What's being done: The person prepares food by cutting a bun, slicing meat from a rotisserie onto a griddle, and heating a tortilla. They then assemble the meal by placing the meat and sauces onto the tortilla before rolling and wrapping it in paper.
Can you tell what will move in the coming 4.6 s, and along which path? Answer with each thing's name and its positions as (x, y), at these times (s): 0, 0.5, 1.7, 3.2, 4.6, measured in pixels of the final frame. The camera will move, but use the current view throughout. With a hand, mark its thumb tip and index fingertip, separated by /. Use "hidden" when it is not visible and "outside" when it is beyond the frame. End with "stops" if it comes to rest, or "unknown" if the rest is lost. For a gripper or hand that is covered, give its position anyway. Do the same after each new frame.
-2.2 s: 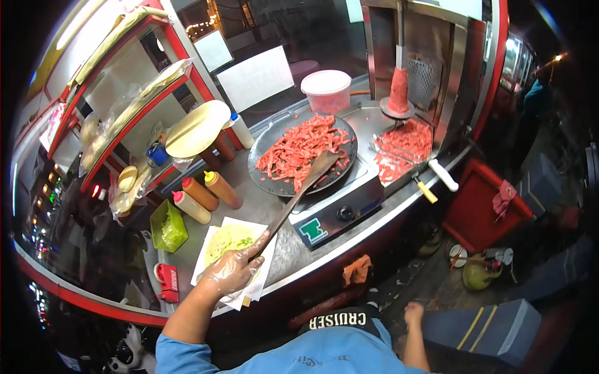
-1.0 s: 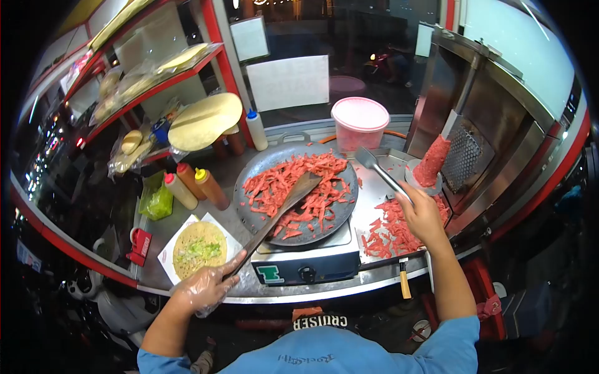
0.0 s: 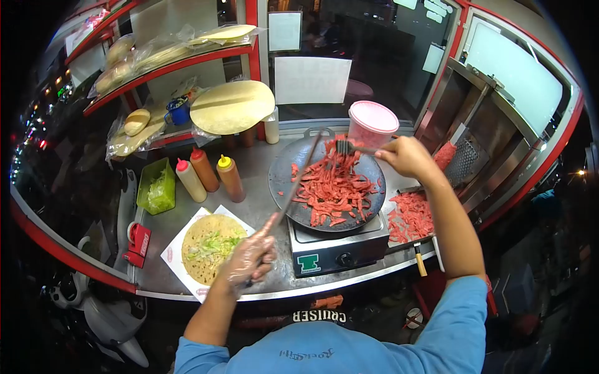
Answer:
long wooden spatula: (296, 185) (295, 206) (388, 183) (337, 200) (398, 211)
metal tongs: (363, 150) (374, 187) (414, 179) (364, 217) (411, 178)
pile of cooked meat strips: (332, 187) (332, 188) (377, 169) (384, 176) (384, 176)
left hand: (272, 239)/(273, 218) (278, 266)/(277, 241) (380, 217)/(362, 199) (328, 266)/(311, 244) (382, 262)/(367, 239)
right hand: (375, 156)/(382, 153) (391, 183)/(394, 199) (415, 191)/(416, 181) (376, 233)/(377, 217) (410, 194)/(411, 185)

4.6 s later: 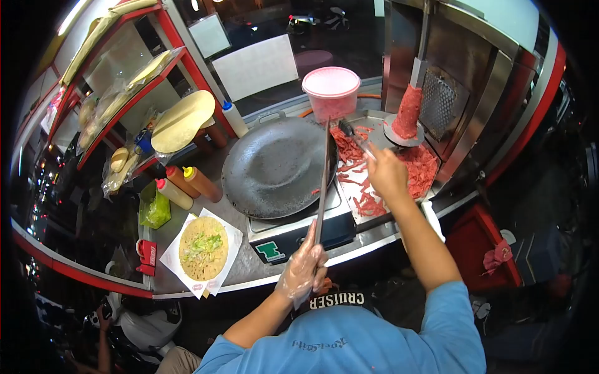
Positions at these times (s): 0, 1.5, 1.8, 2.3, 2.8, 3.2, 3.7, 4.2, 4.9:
long wooden spatula: (324, 187) (344, 200) stops
metal tongs: (359, 141) (400, 180) stops
orange cloth: (327, 285) (327, 285) (308, 290) (295, 313) (304, 151) (249, 170) (329, 318) (308, 290) (334, 290)
plain pale tortilla: (183, 121) (183, 121) (183, 121) (182, 123) (178, 116) (148, 153) (272, 158) (283, 154) (283, 154)
left hand: (317, 248)/(308, 222) (255, 247)/(258, 215) (138, 195)/(143, 185) (167, 152)/(163, 131) (153, 116)/(156, 109) (114, 111)/(117, 104) (259, 129)/(264, 119) (271, 268)/(291, 250) (284, 303)/(295, 299)
right hand: (364, 160)/(366, 148) (412, 268)/(412, 269) (317, 291)/(322, 289) (345, 317)/(352, 306) (317, 147)/(319, 131) (276, 173)/(276, 174) (340, 304)/(343, 299) (308, 293)/(315, 288) (306, 292)/(311, 287)

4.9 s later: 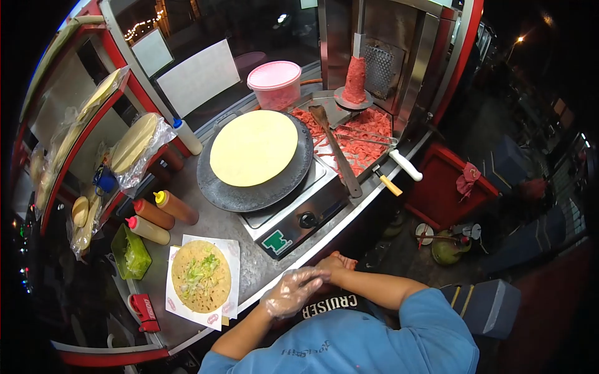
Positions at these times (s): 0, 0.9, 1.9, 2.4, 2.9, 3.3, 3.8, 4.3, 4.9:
long wooden spatula: (336, 151) (351, 137) (361, 132) stops
metal tongs: (365, 137) (368, 126) (319, 116) (313, 115) (320, 94) (229, 168) (210, 264) (214, 257) (326, 119)
portion of cooked meat strips: hidden hidden hidden (304, 110) (303, 87) (198, 181) (198, 286) (203, 284) (203, 280)
orange cloth: (344, 261) hidden (329, 270) stops
left hand: (319, 280)/(326, 273) (368, 173)/(370, 173) (326, 273)/(325, 268) (320, 280)/(319, 274) (225, 319)/(231, 313) (194, 298)/(161, 286) (195, 298)/(184, 287) (184, 299)/(181, 294) (221, 275)/(215, 270)
right hand: (318, 277)/(319, 271) (385, 135)/(378, 123) (329, 115)/(323, 110) (323, 122)/(318, 120) (330, 97)/(325, 92) (243, 170)/(235, 164) (215, 261)/(211, 254) (219, 268)/(219, 254) (329, 124)/(328, 122)

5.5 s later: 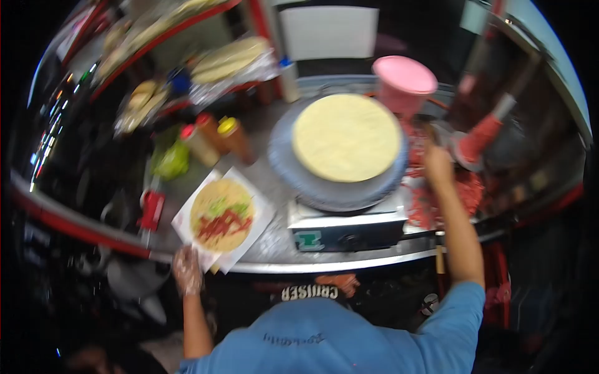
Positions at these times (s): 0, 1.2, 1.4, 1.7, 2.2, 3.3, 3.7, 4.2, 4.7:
metal tongs: (437, 136) (233, 228) (259, 222) (247, 234) (254, 211) hidden hidden hidden hidden
dark sauce bottle with yellow cap: (236, 141) (236, 141) (236, 141) (236, 141) (236, 141) (232, 228) (222, 200) (185, 237) (176, 161)
left hand: (194, 249)/(189, 244) (192, 208)/(195, 208) (209, 206)/(212, 205) (198, 215)/(200, 213) (192, 225)/(193, 218) (215, 239)/(218, 202) (187, 282)/(195, 267) (169, 221)/(187, 217) (183, 161)/(155, 150)
right hand: (425, 143)/(426, 150) (241, 242)/(245, 227) (259, 242)/(267, 229) (254, 252)/(256, 235) (261, 237)/(267, 217) (254, 222)/(243, 210) (197, 201)/(208, 187) (170, 236)/(166, 203) (210, 144)/(213, 127)

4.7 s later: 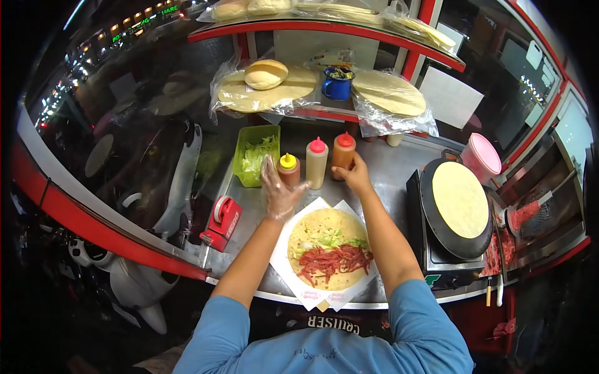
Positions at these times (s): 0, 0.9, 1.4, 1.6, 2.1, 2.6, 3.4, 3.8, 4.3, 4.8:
orange sauce bottle with red cap: (343, 156) (399, 233) (397, 223) (385, 221) (339, 220) (406, 235) (341, 125) (336, 124) stops
orange sauce bottle with red cap: (369, 137) (369, 137) (369, 137) (369, 137) (369, 137) (369, 137) hidden hidden (366, 164) (377, 177)
mayonnaise bottle with pink cap: (316, 164) (316, 164) (316, 164) (316, 164) (316, 164) (316, 164) (316, 164) (316, 164) (316, 164) (332, 179)
left hand: (313, 180)/(276, 153) (312, 326)/(317, 316) (317, 329)/(324, 319) (314, 328)/(321, 317) (314, 332)/(322, 319) (352, 316)/(359, 311) (314, 307)/(318, 283) (263, 334)/(265, 318) (325, 191)/(320, 170) (351, 193)/(342, 172)
right hand: (333, 168)/(339, 150) (380, 243)/(390, 224) (383, 229)/(390, 216) (369, 228)/(376, 214) (329, 225)/(336, 214) (392, 237)/(397, 229) (329, 130)/(347, 118) (343, 107)/(352, 104) (368, 158)/(375, 136) (392, 205)/(399, 190)

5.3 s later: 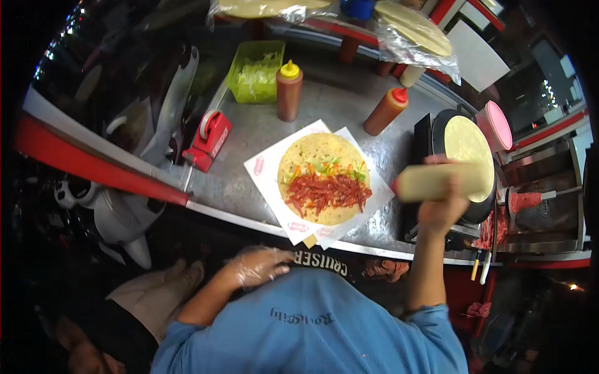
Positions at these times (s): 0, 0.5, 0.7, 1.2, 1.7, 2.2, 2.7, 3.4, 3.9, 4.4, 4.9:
mayonnaise bottle with pink cap: (440, 182) (416, 158) (425, 147) (392, 138) (356, 140) (330, 141) (304, 149) (379, 122) (396, 149) (338, 181) (337, 102)
left hand: (291, 266)/(294, 253) (300, 273)/(310, 260) (299, 277)/(308, 266) (297, 276)/(305, 264) (300, 269)/(306, 259) (287, 262)/(293, 252) (283, 263)/(289, 251) (307, 263)/(313, 256) (316, 264)/(321, 259) (323, 182)/(358, 201) (371, 95)/(345, 91)
right hand: (428, 179)/(429, 160) (406, 152)/(415, 142) (416, 137)/(421, 131) (400, 122)/(405, 114) (375, 114)/(377, 111) (341, 112)/(347, 109) (316, 110)/(322, 106) (389, 104)/(391, 104) (401, 137)/(405, 135) (355, 191)/(358, 176) (500, 219)/(502, 215)

